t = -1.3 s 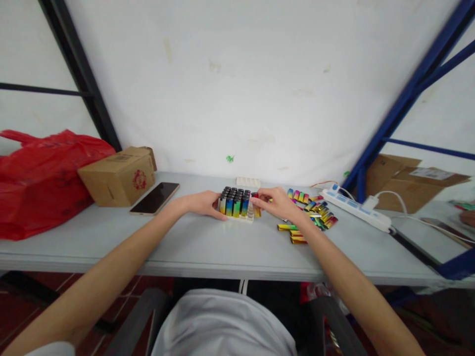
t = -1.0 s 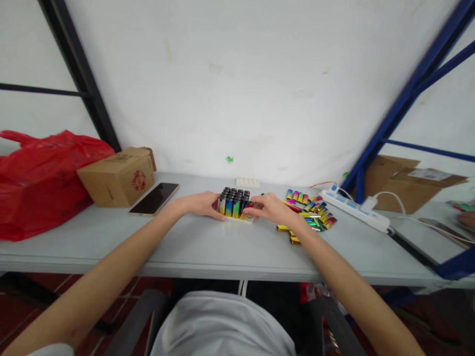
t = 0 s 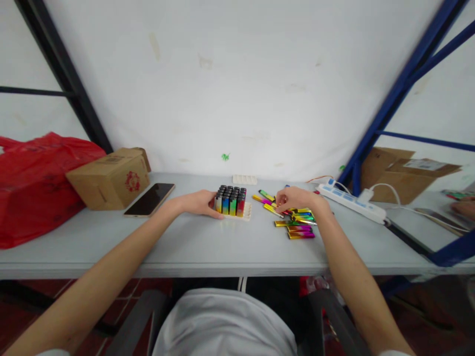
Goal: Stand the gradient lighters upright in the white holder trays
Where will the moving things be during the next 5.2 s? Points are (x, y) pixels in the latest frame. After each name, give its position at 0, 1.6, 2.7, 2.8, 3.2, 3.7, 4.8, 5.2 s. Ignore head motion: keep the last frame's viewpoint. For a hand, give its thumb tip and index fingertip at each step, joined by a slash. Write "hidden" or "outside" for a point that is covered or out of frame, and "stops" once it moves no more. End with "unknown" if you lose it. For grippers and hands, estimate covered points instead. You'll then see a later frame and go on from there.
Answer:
silver-gold gradient lighter: (283, 201) hidden (259, 186) (255, 190) (250, 197) stops

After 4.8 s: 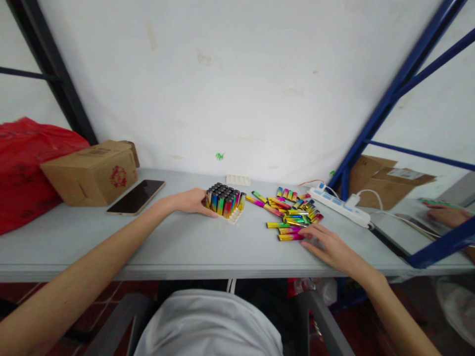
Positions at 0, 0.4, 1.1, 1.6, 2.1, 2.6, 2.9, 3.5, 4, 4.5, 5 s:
purple-gold gradient lighter: (306, 233) (304, 231) (256, 183) (258, 188) (255, 191) (255, 191) (258, 192) (252, 191) (242, 202) stops
right hand: (306, 244)/(299, 237) (302, 235)/(297, 233) (254, 171)/(253, 178) (255, 179)/(258, 193) (253, 182)/(256, 195) (251, 179)/(257, 198) (255, 182)/(259, 196) (252, 181)/(247, 189) (241, 199)/(246, 201) (255, 187)/(260, 196) (275, 191)/(275, 192)

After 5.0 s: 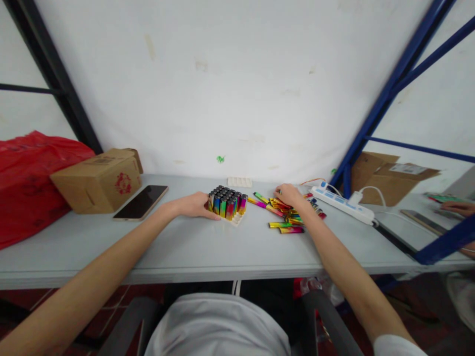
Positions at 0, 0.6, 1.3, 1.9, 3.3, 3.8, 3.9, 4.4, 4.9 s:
blue-gold gradient lighter: (280, 193) (274, 185) (268, 185) (268, 185) (241, 207) stops
magenta-gold gradient lighter: (257, 203) (257, 203) (257, 203) (257, 203) (257, 203) (257, 203) (257, 203) (256, 203) (250, 217)
right hand: (277, 191)/(277, 192) (277, 190)/(272, 180) (261, 182)/(265, 192) (259, 182)/(268, 193) (239, 204)/(241, 201) (246, 194)/(246, 189) (258, 188)/(258, 190) (258, 198)/(257, 198) (251, 204)/(253, 203)

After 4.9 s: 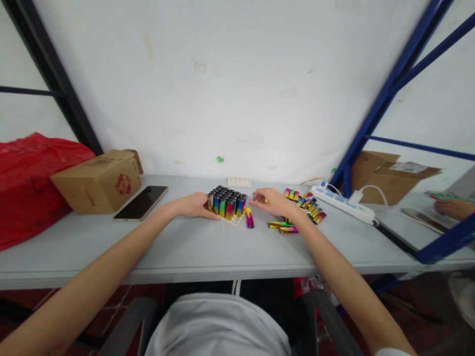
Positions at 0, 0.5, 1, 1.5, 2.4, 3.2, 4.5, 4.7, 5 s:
magenta-gold gradient lighter: (249, 218) (255, 201) (259, 188) (262, 188) (260, 193) (244, 207) (239, 209) stops
right hand: (250, 204)/(253, 203) (255, 205)/(251, 200) (258, 181)/(257, 187) (253, 184)/(258, 195) (251, 190)/(259, 200) (241, 200)/(242, 200) (259, 197)/(262, 194) (258, 197)/(257, 195) (256, 200)/(254, 193)

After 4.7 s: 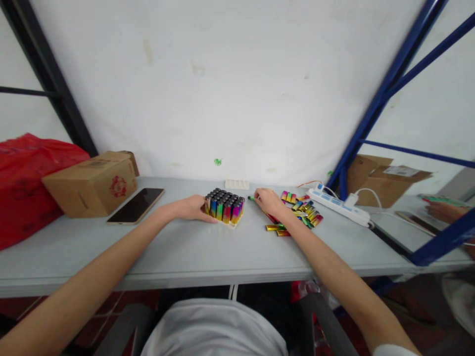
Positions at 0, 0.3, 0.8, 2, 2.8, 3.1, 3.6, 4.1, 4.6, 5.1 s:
green-gold gradient lighter: (255, 200) (254, 199) (261, 188) (259, 194) (251, 199) (242, 212) (234, 217) (234, 217) (252, 191) (252, 191)
left hand: (217, 222)/(207, 220) (217, 222)/(207, 219) (217, 223)/(212, 219) (217, 222)/(208, 220) (217, 222)/(209, 219) (216, 222)/(209, 219) (216, 222)/(212, 217) (216, 223)/(213, 217) (217, 223)/(212, 217) (219, 219)/(212, 211)
right hand: (255, 200)/(255, 198) (254, 202)/(252, 196) (255, 187)/(257, 193) (250, 189)/(259, 202) (247, 190)/(248, 192) (242, 202)/(243, 201) (234, 217)/(242, 217) (236, 217)/(244, 218) (250, 193)/(247, 189) (254, 189)/(251, 188)

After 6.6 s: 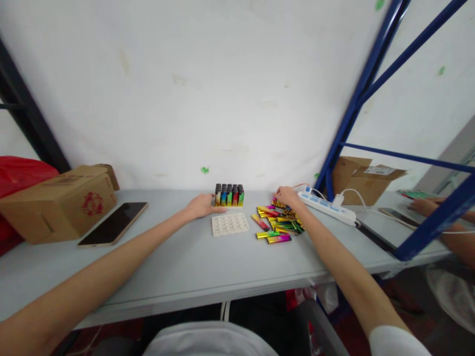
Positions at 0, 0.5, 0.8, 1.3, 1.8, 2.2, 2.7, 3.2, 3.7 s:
pink-gold gradient lighter: (277, 198) (268, 191) (256, 188) (250, 195) (247, 198) (246, 199) (232, 208) (223, 211) (224, 211)
left hand: (227, 209)/(216, 201) (217, 233)/(213, 219) (227, 240)/(222, 221) (226, 238)/(226, 218) (224, 240)/(220, 222) stops
right hand: (275, 194)/(278, 194) (261, 183)/(261, 179) (252, 178)/(251, 182) (240, 192)/(250, 203) (237, 196)/(245, 206) (237, 197)/(244, 206) (227, 205)/(237, 212) (219, 213)/(226, 214) (262, 200)/(263, 202)

